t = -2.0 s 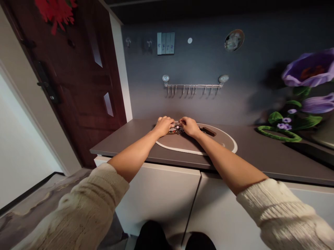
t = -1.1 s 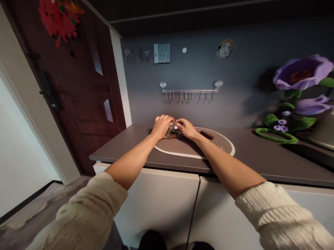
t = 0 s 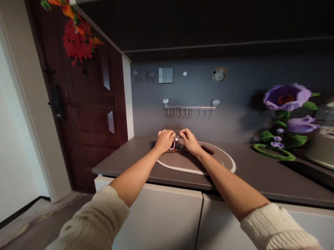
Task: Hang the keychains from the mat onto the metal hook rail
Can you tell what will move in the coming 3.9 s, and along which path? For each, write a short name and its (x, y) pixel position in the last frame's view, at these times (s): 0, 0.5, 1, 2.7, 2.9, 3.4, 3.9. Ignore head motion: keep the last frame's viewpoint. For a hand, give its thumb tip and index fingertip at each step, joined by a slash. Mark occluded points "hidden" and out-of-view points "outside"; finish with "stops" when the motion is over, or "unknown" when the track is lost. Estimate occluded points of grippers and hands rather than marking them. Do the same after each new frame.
pink loop keychain: (174, 142) (174, 141) (168, 130) (165, 123) stops
left hand: (175, 134)/(175, 135) (173, 131)/(174, 134) (163, 130)/(165, 132) (163, 132)/(164, 134) (165, 133)/(167, 135) (173, 141)/(174, 142) (179, 146)/(175, 149)
right hand: (180, 133)/(180, 134) (177, 134)/(178, 136) (172, 123)/(174, 125) (171, 119)/(171, 120) (173, 122)/(172, 122) (180, 139)/(179, 139) (182, 144)/(179, 144)

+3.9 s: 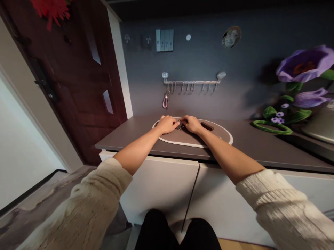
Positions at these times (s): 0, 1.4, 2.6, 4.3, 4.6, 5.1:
keychain with brown strap: (180, 126) (177, 119) (177, 118) (171, 99) stops
left hand: (179, 123)/(176, 127) (175, 112)/(175, 114) (174, 110)/(174, 114) (167, 111)/(167, 114) stops
right hand: (183, 122)/(180, 121) (179, 115)/(178, 114) (183, 111)/(183, 113) (174, 89)/(172, 92) (176, 92)/(173, 94) (176, 94)/(174, 95)

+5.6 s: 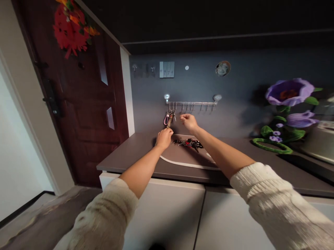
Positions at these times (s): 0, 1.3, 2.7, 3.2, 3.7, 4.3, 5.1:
small black key on ring: hidden hidden (180, 139) (180, 139) (182, 136) (180, 115) (175, 114)
left hand: (172, 133)/(173, 133) (175, 140)/(174, 142) (177, 134)/(178, 135) (178, 134)/(179, 135) (173, 133)/(174, 134) stops
right hand: (181, 118)/(180, 118) (185, 139)/(182, 138) (180, 135)/(181, 136) (181, 135)/(182, 137) (183, 132)/(183, 133) (182, 113)/(181, 115) (177, 110)/(177, 110)

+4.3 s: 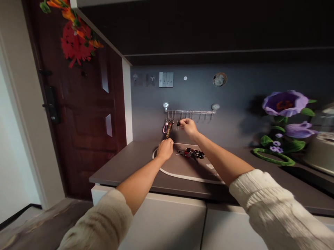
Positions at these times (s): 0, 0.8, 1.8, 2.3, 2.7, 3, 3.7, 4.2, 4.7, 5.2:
ring of silver keys: hidden hidden (180, 152) (180, 152) (180, 152) (179, 153) (182, 152) (184, 148) (185, 147) (184, 144)
left hand: (172, 142)/(173, 144) (172, 143)/(173, 144) (172, 144)/(174, 145) (178, 146)/(180, 146) (176, 147)/(180, 146) (177, 148)/(178, 148) (179, 142)/(181, 143) (182, 140)/(185, 141) (184, 140)/(186, 140) (180, 138)/(182, 140)
right hand: (181, 121)/(180, 123) (176, 118)/(176, 118) (182, 132)/(181, 132) (188, 146)/(186, 147) (187, 149)/(185, 149) (188, 148)/(185, 148) (189, 148)/(186, 148) (186, 144)/(185, 145) (188, 142)/(187, 145) (188, 138)/(187, 140)

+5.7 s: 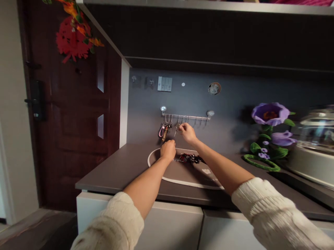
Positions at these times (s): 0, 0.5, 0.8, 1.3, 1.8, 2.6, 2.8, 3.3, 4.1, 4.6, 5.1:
left hand: (174, 144)/(175, 146) (174, 144)/(175, 147) (174, 145)/(176, 147) (175, 145)/(176, 147) (178, 147)/(179, 148) (181, 155)/(178, 156) (179, 157)/(178, 159) (179, 151)/(178, 153) (179, 147)/(178, 149) (180, 147)/(180, 149) (180, 147)/(181, 148)
right hand: (180, 127)/(179, 128) (181, 122)/(179, 122) (180, 123)/(179, 123) (179, 126)/(178, 127) (184, 140)/(182, 140) (185, 153)/(183, 154) (186, 153)/(183, 154) (186, 154)/(183, 153) (182, 151)/(181, 152) (183, 148)/(183, 150) (185, 146)/(185, 149)

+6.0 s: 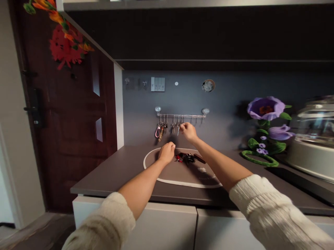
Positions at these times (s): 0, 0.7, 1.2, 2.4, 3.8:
left hand: (174, 145)/(175, 148) (174, 145)/(175, 148) (173, 145)/(174, 148) (172, 146)/(174, 148) (175, 155)/(176, 156)
right hand: (181, 126)/(180, 128) (179, 120)/(177, 122) (180, 123)/(179, 125) (184, 126)/(182, 128) (186, 147)/(184, 149)

